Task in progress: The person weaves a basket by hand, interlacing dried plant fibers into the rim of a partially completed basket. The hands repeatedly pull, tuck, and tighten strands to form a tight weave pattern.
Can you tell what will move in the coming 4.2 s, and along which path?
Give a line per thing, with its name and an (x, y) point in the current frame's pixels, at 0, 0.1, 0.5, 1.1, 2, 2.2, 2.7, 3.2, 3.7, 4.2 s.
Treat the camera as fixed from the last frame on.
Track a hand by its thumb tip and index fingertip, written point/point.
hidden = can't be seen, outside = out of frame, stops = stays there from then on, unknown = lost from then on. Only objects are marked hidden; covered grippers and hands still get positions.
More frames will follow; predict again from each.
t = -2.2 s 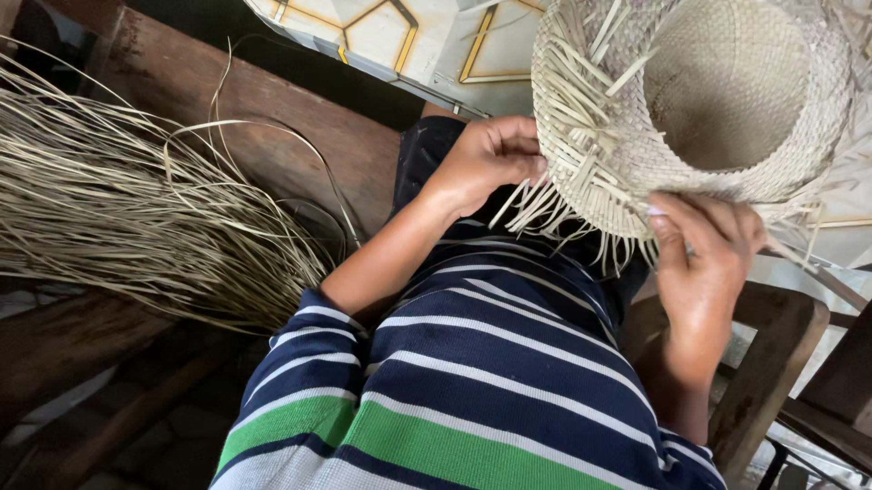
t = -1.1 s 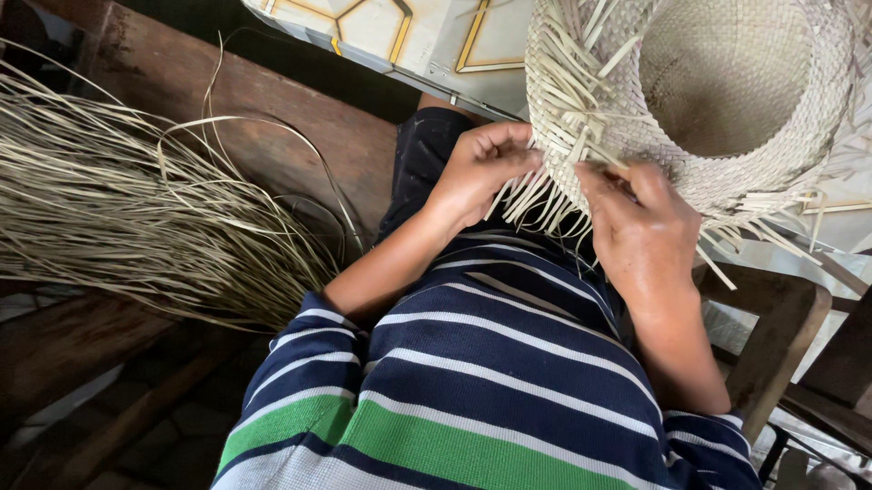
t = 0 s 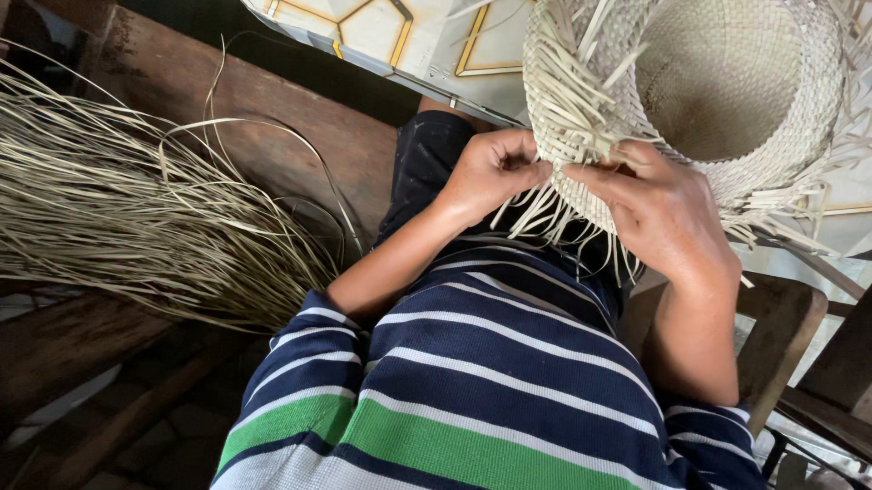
left hand: (553, 167)/(544, 172) (553, 163)/(551, 164) (551, 161)/(553, 145) (555, 175)/(561, 139) (527, 150)/(545, 141) (537, 144)/(544, 142) (544, 146)/(549, 152) (507, 155)/(515, 112) (511, 194)/(522, 181) (521, 168)/(524, 163)
right hand: (610, 181)/(571, 167) (598, 181)/(566, 165) (615, 181)/(574, 166) (601, 173)/(583, 173) (579, 172)/(572, 169) (572, 167)/(570, 161) (578, 175)/(579, 163) (570, 167)/(576, 154) stops

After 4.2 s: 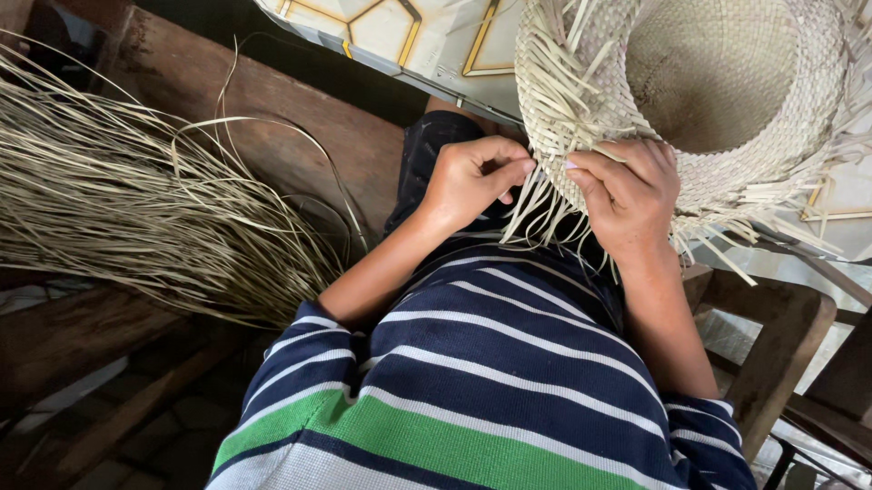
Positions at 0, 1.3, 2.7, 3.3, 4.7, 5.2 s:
left hand: (526, 166)/(530, 162) (531, 163)/(535, 159) (537, 164)/(540, 162) (533, 165)/(536, 160) (542, 146)/(537, 167) (549, 168)/(534, 170)
right hand: (569, 164)/(571, 154) (563, 167)/(560, 162) (573, 166)/(573, 155) (572, 168)/(570, 159) (684, 191)/(659, 179) (679, 194)/(652, 175)

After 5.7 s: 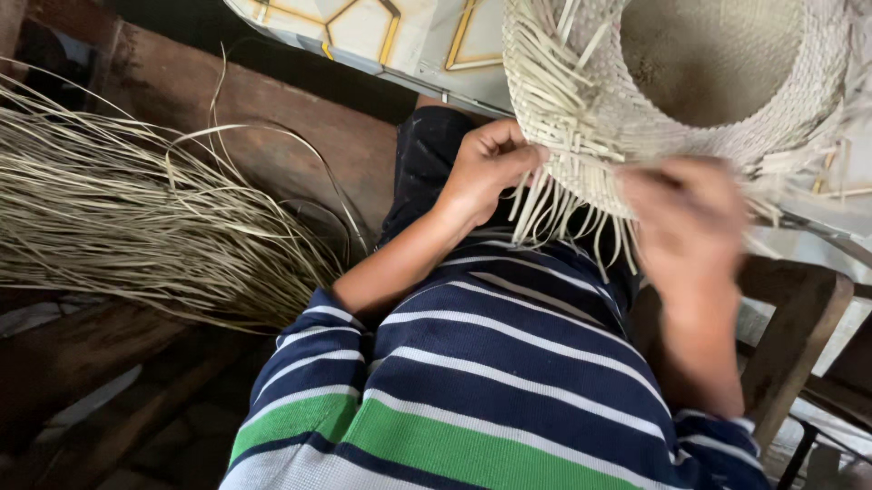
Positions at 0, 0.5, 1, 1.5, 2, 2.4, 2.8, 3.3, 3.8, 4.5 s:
partly woven straw basket: (679, 73) (674, 71) (676, 73) (669, 71) (670, 70) (667, 69) (661, 68) stops
left hand: (546, 150)/(520, 168) (534, 139)/(533, 160) (536, 141)/(536, 152) (544, 145)/(542, 158) (535, 137)/(540, 153) (535, 142)/(539, 147) (513, 127)/(526, 150) (509, 171)/(520, 163) (513, 152)/(524, 150) (492, 164)/(502, 157)
right hand: (626, 182)/(625, 176) (591, 165)/(573, 159) (586, 162)/(576, 166) (573, 160)/(562, 166) (569, 158)/(561, 165) (575, 157)/(564, 164) (570, 153)/(557, 154) (562, 157)/(556, 155) stops

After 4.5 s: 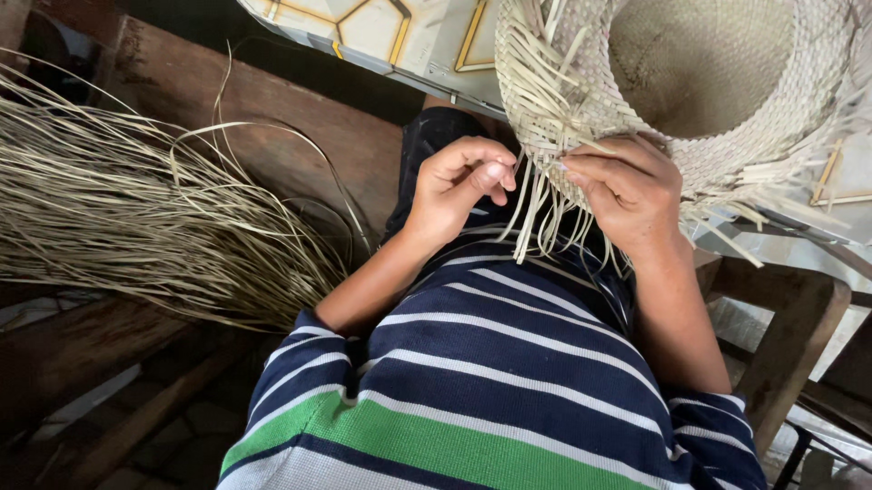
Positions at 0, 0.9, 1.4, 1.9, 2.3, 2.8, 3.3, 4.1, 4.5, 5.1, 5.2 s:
left hand: (501, 165)/(511, 159) (529, 163)/(525, 158) (527, 168)/(522, 156) (531, 166)/(521, 157) (542, 152)/(539, 164) (533, 128)/(525, 173) (528, 149)/(523, 169) (539, 147)/(533, 161) (538, 147)/(531, 160) (543, 149)/(535, 163) (550, 148)/(544, 161)
right hand: (569, 159)/(564, 160) (564, 161)/(555, 166) (562, 168)/(555, 173) (555, 167)/(555, 164) (573, 172)/(563, 177) (626, 173)/(603, 162) (634, 167)/(601, 164) (594, 166)/(571, 166) (588, 165)/(571, 168) (581, 159)/(558, 169) (586, 159)/(559, 169)

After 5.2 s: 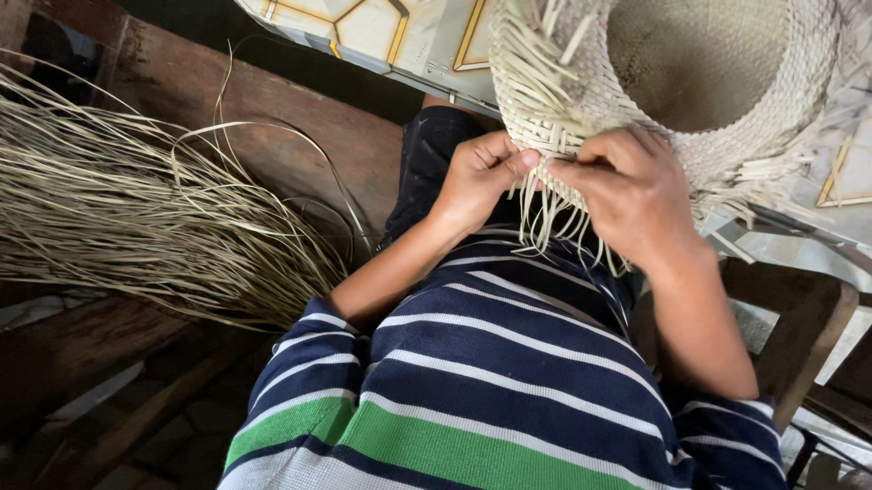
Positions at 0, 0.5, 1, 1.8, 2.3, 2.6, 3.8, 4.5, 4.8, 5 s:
partly woven straw basket: (665, 73) (660, 69) (659, 72) (654, 71) (646, 67) (644, 69) (646, 74) (643, 74) (654, 70) (653, 68)
left hand: (548, 149)/(542, 162) (529, 149)/(521, 147) (531, 148)/(536, 142) (525, 160)/(524, 142) (522, 165)/(517, 147) (515, 154)/(512, 140) (519, 162)/(515, 153) (531, 169)/(536, 161) (540, 162)/(540, 159) (544, 162)/(542, 152)
right hand: (584, 160)/(558, 170) (574, 162)/(548, 161) (566, 163)/(551, 164) (552, 163)/(546, 157) (560, 156)/(544, 160) (569, 157)/(541, 161) (572, 166)/(547, 180) (558, 181)/(559, 184) (558, 177)/(565, 175) (548, 171)/(557, 181)

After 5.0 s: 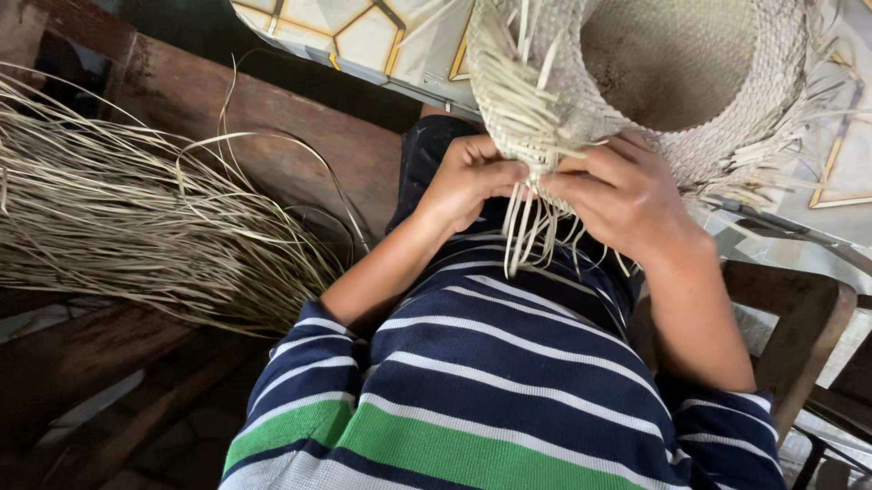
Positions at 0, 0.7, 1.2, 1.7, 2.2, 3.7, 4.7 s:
small lilac weaving tool: hidden (566, 178) (566, 178) (566, 178) (557, 158) (550, 161) hidden
left hand: (536, 167)/(534, 158) (542, 180)/(523, 175) (533, 177)/(518, 183) (536, 179)/(522, 179) (528, 166)/(498, 124) (510, 154)/(512, 147) (525, 150)/(524, 156)
right hand: (540, 176)/(549, 185) (556, 128)/(559, 125) (560, 128)/(560, 123) (534, 111)/(550, 113) (561, 158)/(561, 150) (551, 159)/(542, 146) (565, 167)/(554, 172)

